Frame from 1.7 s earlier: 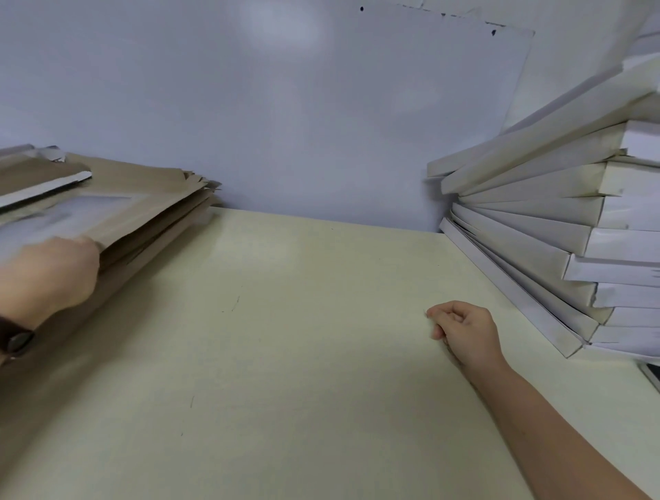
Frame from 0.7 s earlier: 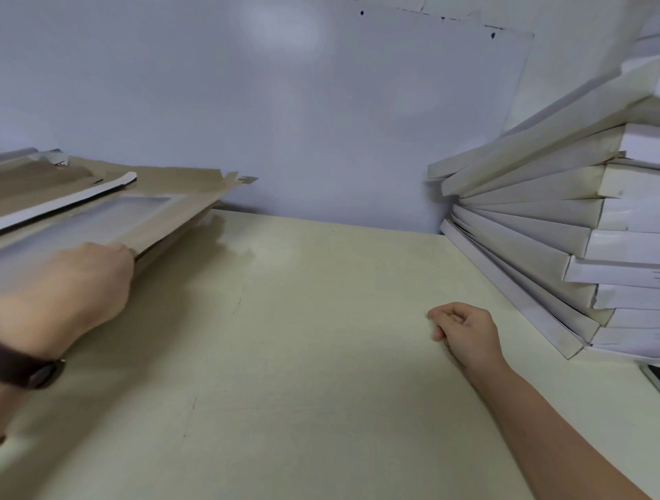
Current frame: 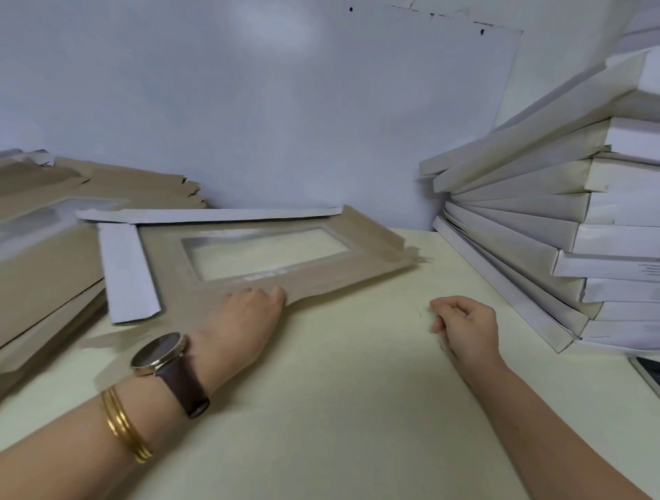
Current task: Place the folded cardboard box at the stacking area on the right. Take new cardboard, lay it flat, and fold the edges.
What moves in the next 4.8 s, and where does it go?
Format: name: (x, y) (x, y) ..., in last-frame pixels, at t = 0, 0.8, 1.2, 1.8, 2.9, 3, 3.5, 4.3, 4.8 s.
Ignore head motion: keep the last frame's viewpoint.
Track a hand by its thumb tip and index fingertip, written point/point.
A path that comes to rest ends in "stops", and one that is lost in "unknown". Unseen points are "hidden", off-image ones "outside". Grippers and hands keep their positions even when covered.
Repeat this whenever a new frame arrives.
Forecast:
brown cardboard box blank with window: (263, 255) (332, 274) (331, 277) (327, 279) (327, 282) (327, 282) (326, 280) stops
left hand: (265, 305)/(276, 299) (272, 324)/(312, 307) (272, 339)/(289, 308) (251, 355)/(236, 288) (211, 350)/(235, 304) (206, 338)/(231, 305) (212, 298)/(205, 303) (205, 291)/(213, 248) (294, 302)/(299, 282)
right hand: (436, 305)/(429, 308) (396, 342)/(380, 310) (393, 344)/(375, 322) (393, 345)/(370, 325) (421, 348)/(382, 322) (424, 346)/(384, 325) (433, 318)/(420, 327) (407, 306)/(409, 263) (304, 303)/(308, 283)

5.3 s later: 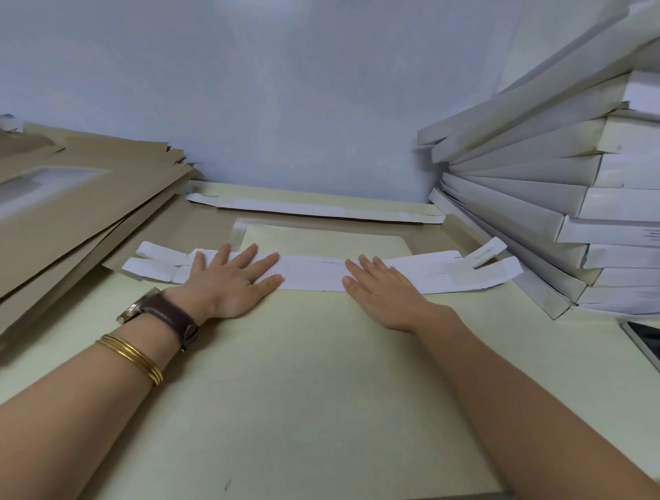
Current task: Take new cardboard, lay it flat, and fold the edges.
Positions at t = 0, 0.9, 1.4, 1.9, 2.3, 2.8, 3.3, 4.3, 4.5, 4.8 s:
left hand: (278, 275)/(277, 250) (218, 269)/(213, 246) (216, 266)/(204, 246) (201, 253)/(205, 240) (205, 261)/(211, 235) (209, 265)/(207, 236) (218, 259)/(204, 248) (308, 316)/(315, 269) (310, 318)/(318, 280) (292, 324)/(297, 280)
right hand: (347, 280)/(347, 259) (445, 275)/(449, 263) (446, 277)/(465, 267) (448, 274)/(441, 266) (439, 279)/(435, 256) (437, 277)/(446, 248) (446, 270)/(452, 263) (342, 316)/(332, 270) (329, 316)/(320, 275) (353, 321)/(356, 279)

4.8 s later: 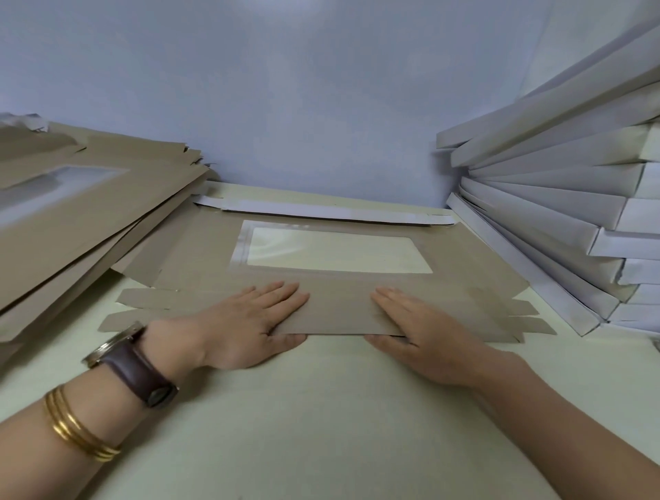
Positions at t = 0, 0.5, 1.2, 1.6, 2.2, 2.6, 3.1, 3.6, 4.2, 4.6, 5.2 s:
left hand: (305, 332)/(311, 285) (240, 322)/(259, 282) (229, 308)/(246, 298) (225, 283)/(190, 293) (230, 291)/(266, 257) (335, 307)/(336, 268) (287, 305)/(278, 267) (251, 305)/(253, 267) (242, 306)/(247, 285) (240, 291)/(243, 294) (238, 271)/(243, 275)
right hand: (368, 331)/(372, 286) (466, 330)/(455, 294) (472, 332)/(452, 308) (468, 295)/(479, 304) (451, 297)/(427, 274) (317, 303)/(330, 275) (409, 310)/(416, 282) (461, 310)/(464, 286) (456, 314)/(449, 303) (463, 297)/(451, 305) (455, 287)/(456, 300)

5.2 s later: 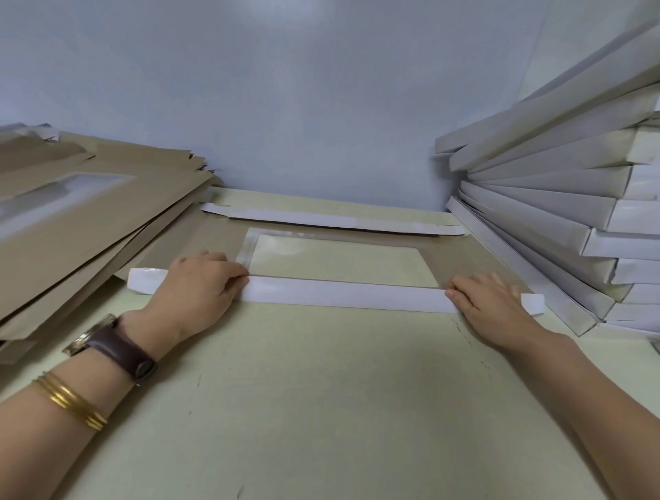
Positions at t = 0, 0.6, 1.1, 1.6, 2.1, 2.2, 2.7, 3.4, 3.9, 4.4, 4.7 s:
brown cardboard box blank with window: (337, 260) (338, 258) (336, 258) (337, 260) (338, 260) (338, 260) (340, 260) (357, 259) (352, 252) (336, 254) (340, 260)
left hand: (241, 272)/(246, 276) (332, 283)/(338, 249) (327, 285)/(332, 257) (276, 276)/(279, 255) (239, 271)/(240, 252) (238, 270)/(239, 252) (241, 262)/(239, 272) (315, 299)/(321, 275) (335, 300)/(355, 273) (347, 314)/(347, 298) (341, 314)/(319, 312)
right hand: (453, 288)/(454, 301) (314, 272)/(328, 251) (315, 277)/(327, 258) (364, 285)/(361, 265) (450, 288)/(448, 273) (451, 289)/(450, 272) (446, 295)/(452, 275) (423, 301)/(442, 322) (354, 288)/(375, 305) (387, 283)/(382, 279) (388, 282)/(382, 249)

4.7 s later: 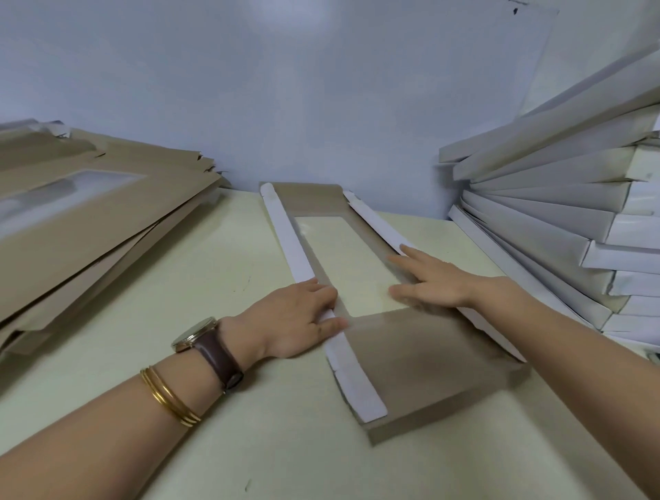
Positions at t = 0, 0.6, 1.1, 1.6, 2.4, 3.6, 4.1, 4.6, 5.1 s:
brown cardboard box blank with window: (345, 264) (348, 275) (335, 258) (334, 255) (351, 259) (346, 252) stops
left hand: (346, 316)/(325, 314) (291, 314)/(308, 254) (343, 305)/(321, 305) (302, 312)/(300, 302) (302, 288)/(304, 269) (302, 280)/(288, 265) (301, 299)/(284, 295) (325, 320)/(319, 279) (349, 321)/(331, 280)
right hand: (392, 287)/(386, 254) (395, 291)/(396, 268) (367, 277)/(394, 278) (339, 267)/(365, 303) (370, 305)/(380, 306) (422, 296)/(428, 291) (431, 316)/(429, 312) (383, 329)/(386, 289) (384, 318)/(381, 292)

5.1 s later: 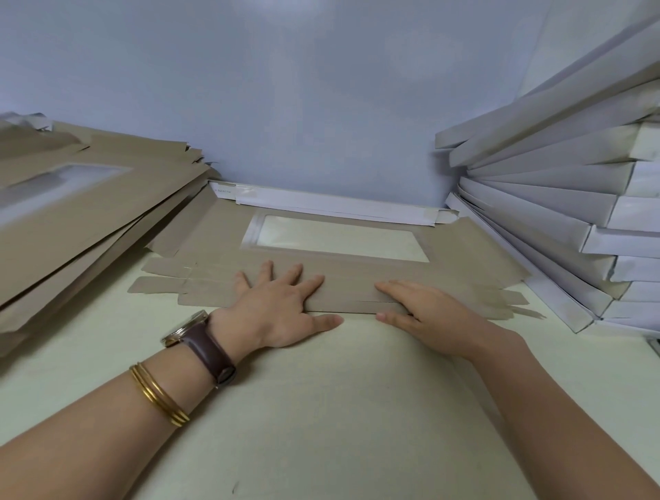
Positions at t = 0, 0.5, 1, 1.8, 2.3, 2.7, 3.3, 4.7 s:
left hand: (342, 314)/(324, 272) (288, 296)/(303, 280) (272, 267)/(297, 260) (281, 246)/(282, 223) (284, 254)/(290, 229) (309, 263)/(310, 238) (295, 264)/(295, 242) (228, 257)/(243, 242)
right hand: (378, 309)/(375, 283) (423, 304)/(393, 276) (433, 293)/(404, 282) (422, 269)/(423, 230) (389, 266)/(392, 238) (317, 267)/(321, 245) (370, 272)/(382, 254) (425, 264)/(419, 247)

